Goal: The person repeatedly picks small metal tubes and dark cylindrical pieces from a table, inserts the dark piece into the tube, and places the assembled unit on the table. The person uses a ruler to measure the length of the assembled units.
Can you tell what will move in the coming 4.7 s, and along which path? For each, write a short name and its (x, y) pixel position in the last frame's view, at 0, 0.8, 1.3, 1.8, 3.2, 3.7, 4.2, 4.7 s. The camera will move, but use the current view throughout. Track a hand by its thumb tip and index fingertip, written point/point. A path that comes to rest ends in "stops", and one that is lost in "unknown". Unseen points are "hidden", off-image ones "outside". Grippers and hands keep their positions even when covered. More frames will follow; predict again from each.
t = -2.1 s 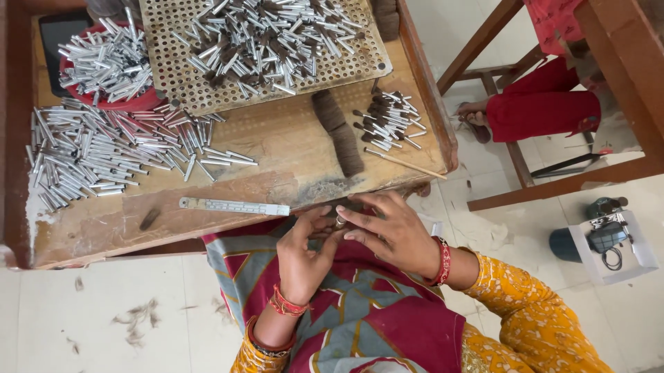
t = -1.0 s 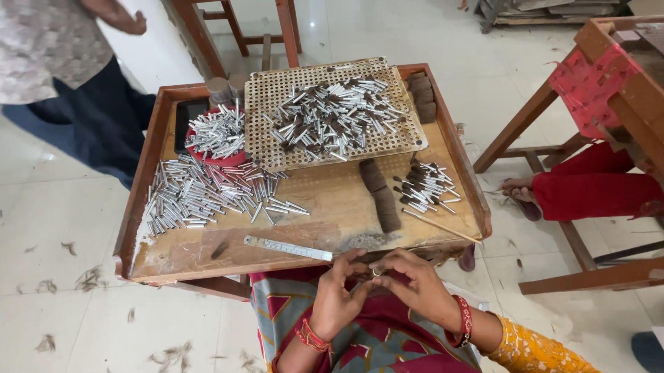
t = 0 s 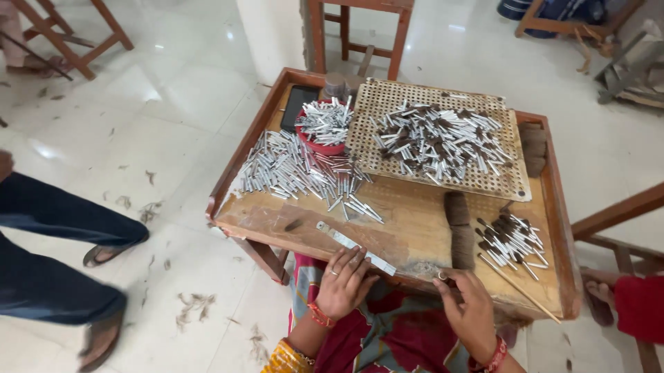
small brass cylinder mould: (443, 276) (452, 267) (476, 264) (481, 263) (423, 278) (430, 286) (434, 280) (437, 280)
steel ruler: (356, 248) (364, 244) (372, 243) (375, 242) (345, 250) (354, 252) (341, 249) (339, 248)
left hand: (374, 276)/(368, 259) (380, 271)/(372, 256) (387, 270)/(378, 254) (386, 269)/(381, 254) (381, 277)/(369, 260) (378, 272)/(383, 259) (367, 267)/(367, 254) (431, 290)/(421, 271)
right hand: (439, 283)/(445, 274) (442, 276)/(449, 269) (463, 267)/(470, 267) (463, 267)/(470, 265) (434, 279)/(441, 268) (436, 286)/(442, 276) (429, 284)/(435, 275) (437, 288)/(438, 274)

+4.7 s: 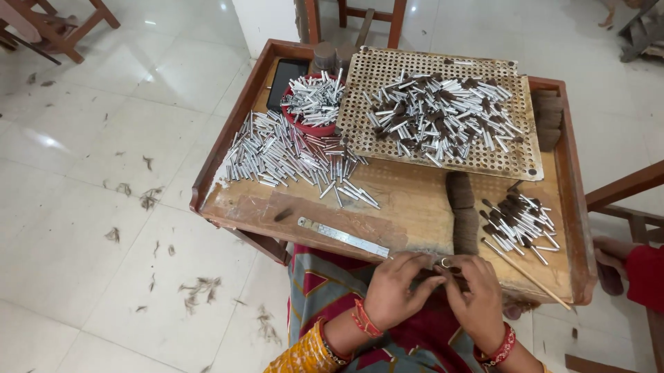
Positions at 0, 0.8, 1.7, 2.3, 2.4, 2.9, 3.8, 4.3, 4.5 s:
dark bristle tuft: hidden hidden hidden hidden hidden (448, 267) (439, 285) (433, 293) (434, 296)
left hand: (439, 279)/(429, 260) (450, 276)/(435, 259) (447, 267)/(441, 254) (438, 267)/(442, 253) (438, 266)/(440, 254) (435, 274)/(438, 266) (424, 288)/(426, 290) (420, 291)/(419, 292) (420, 295)/(421, 296)
right hand: (446, 275)/(447, 260) (450, 277)/(448, 259) (452, 276)/(453, 258) (452, 267)/(451, 251) (452, 263)/(451, 252) (466, 268)/(462, 261) (466, 292)/(458, 283) (435, 303)/(431, 279) (434, 304)/(429, 283)

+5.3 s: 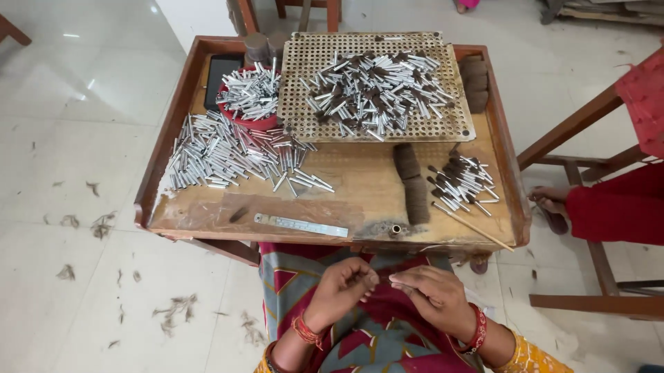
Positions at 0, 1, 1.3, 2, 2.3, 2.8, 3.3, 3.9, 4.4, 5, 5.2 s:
dark bristle tuft: (388, 280) (396, 268) (393, 268) (400, 261) (402, 261) (399, 262) (393, 261) (400, 262) (405, 263) hidden hidden
small silver metal tube: hidden hidden hidden (369, 240) (389, 249) (392, 261) (388, 264) (390, 264) (391, 261) (398, 260) (401, 258)
left hand: (371, 278)/(372, 279) (292, 186)/(295, 182) (309, 197)/(306, 189) (367, 245)/(367, 234) (389, 257)/(390, 240) (383, 256)/(384, 253) (381, 259)/(380, 255) (382, 260)/(381, 256) (382, 260)/(380, 255) (387, 259)/(387, 257) (390, 260)/(389, 256)
right hand: (403, 285)/(396, 276) (414, 273)/(408, 263) (411, 277)/(404, 268) (416, 269)/(411, 261) (415, 265)/(413, 256) (410, 268)/(409, 256) (403, 267)/(401, 257) (403, 269)/(397, 251) (401, 271)/(404, 232) (411, 268)/(406, 253) (412, 267)/(407, 253)

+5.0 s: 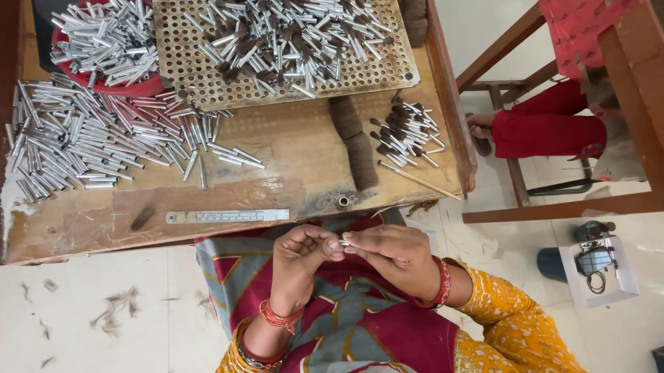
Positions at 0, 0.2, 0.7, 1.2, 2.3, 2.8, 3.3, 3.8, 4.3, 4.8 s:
thin wooden stick: (419, 180) (419, 180) (419, 180) (419, 180) (377, 235) (409, 208) (421, 182) stops
dark bristle tuft: hidden hidden hidden hidden hidden (346, 223) hidden hidden hidden (293, 232)
small silver metal tube: (343, 242) (346, 241) (343, 239) (332, 225) (345, 227) (345, 227) (349, 231) (348, 232) (336, 249) (303, 233)
left hand: (331, 241)/(330, 237) (334, 243)/(333, 237) (333, 241)/(330, 236) (331, 229)/(332, 219) (331, 227)/(328, 220) (343, 234)/(342, 224) (350, 242)/(349, 234) (350, 244)/(346, 232) (318, 261)/(324, 248) (265, 243)/(260, 221)
right hand: (359, 251)/(351, 238) (359, 251)/(352, 239) (356, 259)/(353, 228) (396, 209)/(398, 189) (385, 240)/(373, 229) (374, 213)/(373, 202) (356, 231)/(355, 227) (355, 233)/(353, 228) (344, 248)/(343, 241) (318, 242)/(305, 231)

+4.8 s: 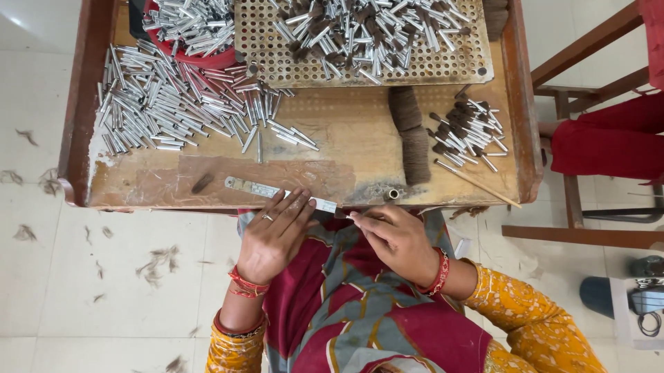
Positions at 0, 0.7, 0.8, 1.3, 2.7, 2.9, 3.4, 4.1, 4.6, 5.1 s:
dark bristle tuft: hidden hidden hidden hidden hidden hidden hidden hidden (416, 198) (412, 216)
left hand: (313, 221)/(312, 199) (316, 220)/(314, 199) (316, 219)/(315, 198) (355, 233)/(352, 223) (413, 169)/(415, 159) (414, 171)/(418, 162) (418, 181)/(420, 165) (414, 186)/(411, 171) (408, 168)/(399, 159) (405, 231)/(403, 215)
right hand: (363, 228)/(353, 216) (355, 227)/(342, 212) (355, 228)/(342, 211) (368, 235)/(366, 227) (482, 167)/(477, 146) (448, 209)/(431, 191) (437, 203)/(434, 189) (432, 212)/(429, 206) (432, 213)/(424, 201) (426, 230)/(427, 216)

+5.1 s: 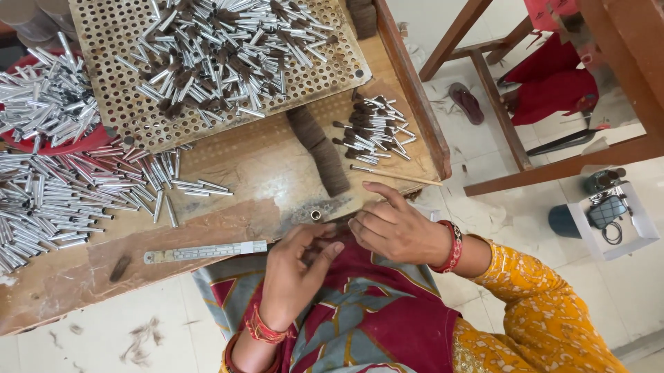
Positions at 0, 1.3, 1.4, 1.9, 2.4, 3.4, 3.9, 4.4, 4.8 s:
small brass cylinder mould: (315, 214) (319, 217) (322, 215) (324, 216) (324, 229) (321, 214) stops
dark bristle tuft: (340, 227) (330, 212) (331, 211) hidden hidden hidden hidden hidden hidden
left hand: (336, 245)/(331, 229) (314, 225)/(312, 208) (317, 224)/(315, 207) (319, 225)/(316, 211) (323, 239)/(303, 209) (191, 201)/(186, 199) (233, 216)/(224, 203) (324, 225)/(310, 213) (326, 222)/(311, 209)
right hand: (358, 236)/(353, 223) (342, 213)/(336, 208) (341, 212)/(336, 207) (336, 222)/(326, 207) (337, 244)/(321, 223) (329, 222)/(322, 210) (329, 219)/(319, 206) (336, 218)/(323, 202) (336, 222)/(322, 203)

